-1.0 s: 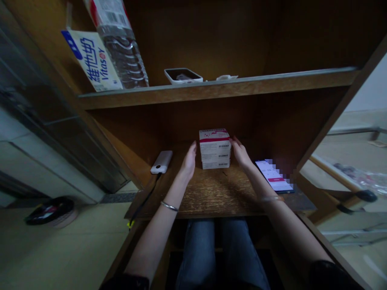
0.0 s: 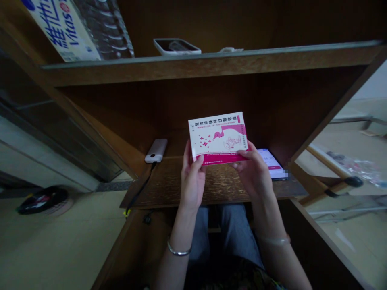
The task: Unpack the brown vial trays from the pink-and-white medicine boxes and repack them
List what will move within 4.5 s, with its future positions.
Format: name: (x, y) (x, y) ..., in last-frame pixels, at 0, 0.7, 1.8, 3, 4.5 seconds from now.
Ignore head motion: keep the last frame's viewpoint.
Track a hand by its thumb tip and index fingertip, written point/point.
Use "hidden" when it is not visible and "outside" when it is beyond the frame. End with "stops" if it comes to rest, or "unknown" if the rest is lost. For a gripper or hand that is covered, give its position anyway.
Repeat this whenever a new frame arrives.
pink-and-white medicine box: (218, 139) (211, 157) (204, 164) (198, 152) (168, 167)
left hand: (202, 155)/(194, 139) (185, 154)/(189, 146) (182, 159)/(173, 148) (168, 145)/(170, 137) (157, 165)/(153, 165)
right hand: (239, 151)/(236, 138) (243, 153)/(235, 145) (226, 184)/(219, 167) (238, 164)/(243, 151) (239, 153)/(235, 154)

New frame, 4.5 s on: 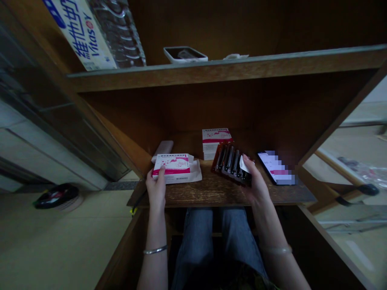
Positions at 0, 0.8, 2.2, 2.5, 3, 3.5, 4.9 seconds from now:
pink-and-white medicine box: (173, 168) (182, 161) (180, 155) stops
brown vial tray: (231, 164) (238, 166) (222, 175) (222, 176) (222, 176) (225, 179) (225, 179)
small white paper slip: (244, 164) (250, 165) (240, 171) (247, 172) (245, 173) (245, 173) (242, 171)
left hand: (163, 166)/(159, 165) (186, 169)/(164, 158) (219, 174)/(209, 164) (215, 176)/(205, 167) (215, 176)/(207, 168) (215, 175)/(209, 169) (212, 147)/(208, 135)
right hand: (244, 156)/(239, 156) (251, 157)/(247, 157) (235, 164)/(239, 162) (247, 166)/(251, 164) (244, 169)/(252, 160) (240, 169)/(251, 160) (231, 135)/(230, 133)

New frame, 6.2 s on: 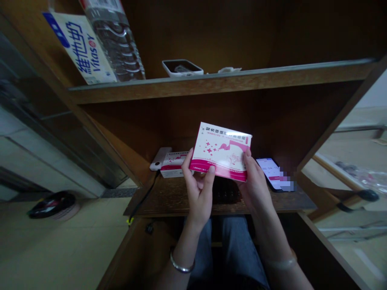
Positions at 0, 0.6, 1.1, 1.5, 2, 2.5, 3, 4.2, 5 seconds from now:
pink-and-white medicine box: (221, 152) (217, 155) (202, 153) (221, 144) (207, 133) (185, 148) (175, 154) stops
brown vial tray: hidden hidden hidden hidden (243, 156) (242, 163) (243, 167) (231, 170) (221, 180)
small white paper slip: hidden hidden hidden hidden hidden (255, 160) (257, 164) (248, 166) (244, 169)
left hand: (212, 168)/(193, 148) (200, 166)/(185, 152) (190, 161)/(176, 150) (221, 152)/(209, 133) (195, 138)/(180, 122) unknown
right hand: (244, 151)/(236, 152) (249, 155)/(236, 151) (232, 164)/(233, 157) (243, 155)/(232, 152) (254, 154)/(244, 153) (254, 159)/(248, 157) (255, 163)/(250, 159) (241, 163)/(240, 160) (241, 166)/(241, 158)

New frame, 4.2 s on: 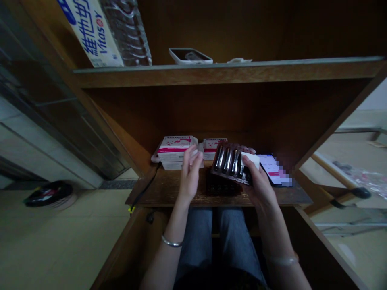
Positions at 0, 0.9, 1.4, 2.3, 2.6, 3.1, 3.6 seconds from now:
brown vial tray: (233, 163) (222, 173) stops
small white paper slip: (250, 160) (246, 163) (248, 167) (251, 171) (252, 172) (259, 177) (265, 178)
left hand: (198, 154)/(195, 147) (213, 168)/(209, 160) (214, 171)/(211, 161) (209, 172)/(206, 164) (199, 173)/(204, 165) stops

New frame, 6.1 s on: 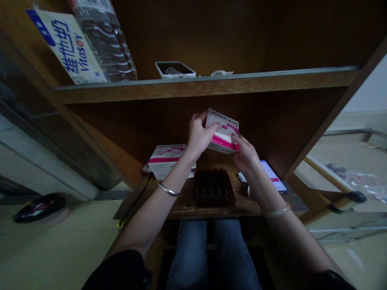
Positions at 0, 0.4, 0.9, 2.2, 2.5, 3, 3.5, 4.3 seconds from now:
pink-and-white medicine box: (221, 131) (216, 133) (209, 149) (205, 150) (202, 147) (228, 133) (235, 132) (195, 136)
right hand: (231, 134)/(230, 130) (237, 132)/(239, 118) (230, 146)/(225, 141) (235, 149)/(227, 147) (235, 153)/(234, 149) (247, 140)/(237, 139) (249, 138)/(236, 139) (241, 145)/(240, 146)

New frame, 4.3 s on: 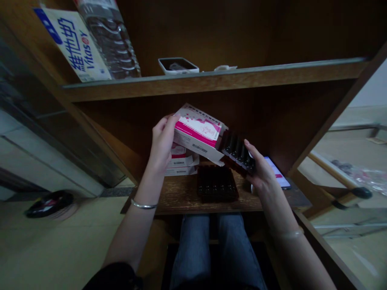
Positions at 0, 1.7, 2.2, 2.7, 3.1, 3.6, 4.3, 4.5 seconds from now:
pink-and-white medicine box: (198, 132) (170, 145) stops
brown vial tray: (238, 152) (237, 156) (227, 166) (220, 170) (218, 173) stops
small white paper slip: hidden (256, 153) (244, 159) (242, 158) (245, 165) (245, 171) (251, 172) (251, 174)
left hand: (179, 114)/(180, 119) (154, 144)/(143, 139) (232, 191)/(214, 144) (223, 191)/(209, 160) (221, 193)/(208, 164) (221, 194)/(207, 162) (181, 175)/(188, 182) (188, 177)/(189, 188)
right hand: (244, 141)/(243, 142) (240, 144)/(239, 145) (229, 150)/(234, 148) (239, 151)/(241, 146) (241, 164)/(241, 159) (240, 171)/(240, 164) (252, 173)/(249, 183) (240, 175)/(244, 192)

